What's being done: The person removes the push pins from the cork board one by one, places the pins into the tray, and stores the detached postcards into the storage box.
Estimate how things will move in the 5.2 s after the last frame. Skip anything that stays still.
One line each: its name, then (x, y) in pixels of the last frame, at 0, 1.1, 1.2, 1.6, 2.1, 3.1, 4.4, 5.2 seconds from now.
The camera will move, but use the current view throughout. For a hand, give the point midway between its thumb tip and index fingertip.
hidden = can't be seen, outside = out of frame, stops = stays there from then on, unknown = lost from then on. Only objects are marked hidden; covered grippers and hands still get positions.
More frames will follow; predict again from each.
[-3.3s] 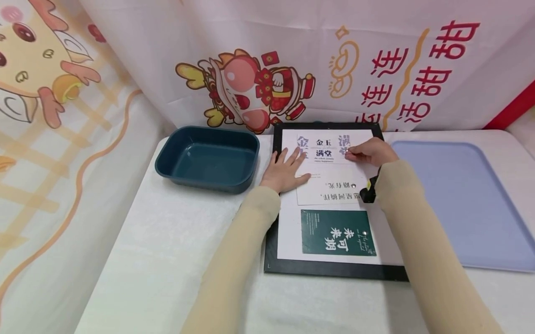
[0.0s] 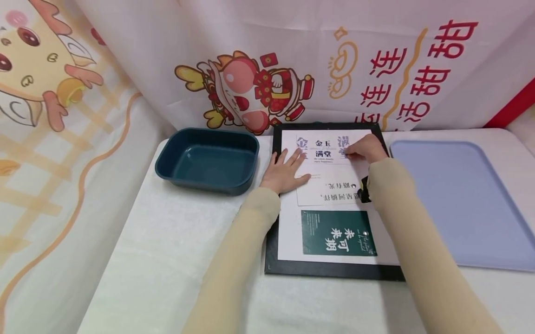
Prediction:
small push pin: hidden (348, 151) (348, 152) (350, 150) (349, 150) (360, 148) (411, 160) (409, 159)

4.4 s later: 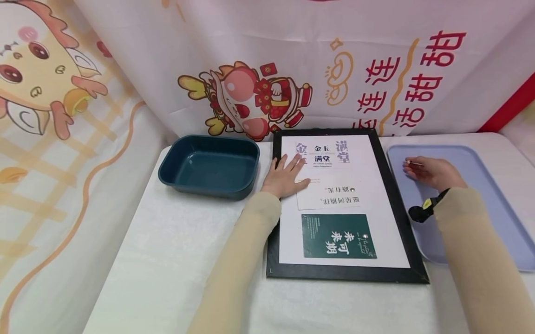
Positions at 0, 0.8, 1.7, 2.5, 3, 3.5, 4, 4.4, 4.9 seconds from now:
right hand: (401, 158) (399, 156) (377, 151) (371, 156) stops

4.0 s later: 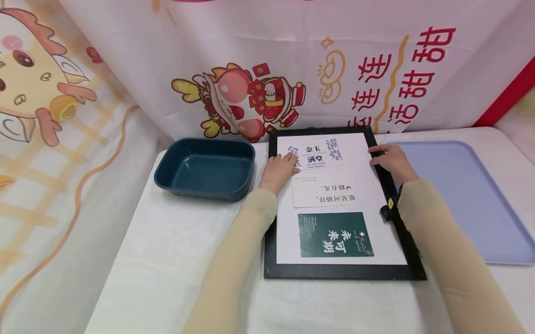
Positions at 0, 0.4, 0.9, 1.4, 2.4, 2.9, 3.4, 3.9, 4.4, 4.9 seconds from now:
white postcard with purple characters: (314, 155) (315, 153) (316, 152) (315, 154) (312, 156) (314, 150) (300, 145) (275, 138) (246, 140) (222, 150)
left hand: (294, 164) (294, 163) (297, 160) (295, 160) (298, 159) (300, 154) (285, 152) (259, 146) (230, 148) (206, 158)

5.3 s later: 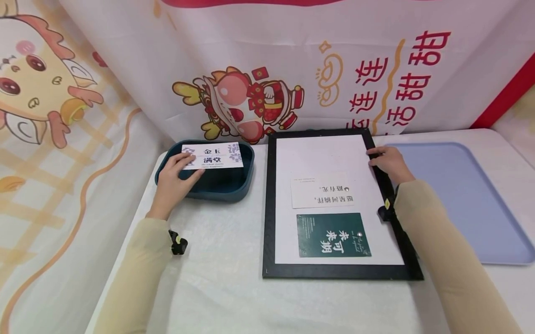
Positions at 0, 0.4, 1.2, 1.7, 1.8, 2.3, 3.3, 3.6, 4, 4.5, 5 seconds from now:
white postcard with purple characters: (211, 156) (205, 158) (202, 164) (202, 170) (203, 170) (205, 172) stops
left hand: (196, 165) (188, 168) (186, 173) (188, 174) (188, 175) (189, 175) (210, 158) (230, 153) (265, 161) (293, 184) (299, 185)

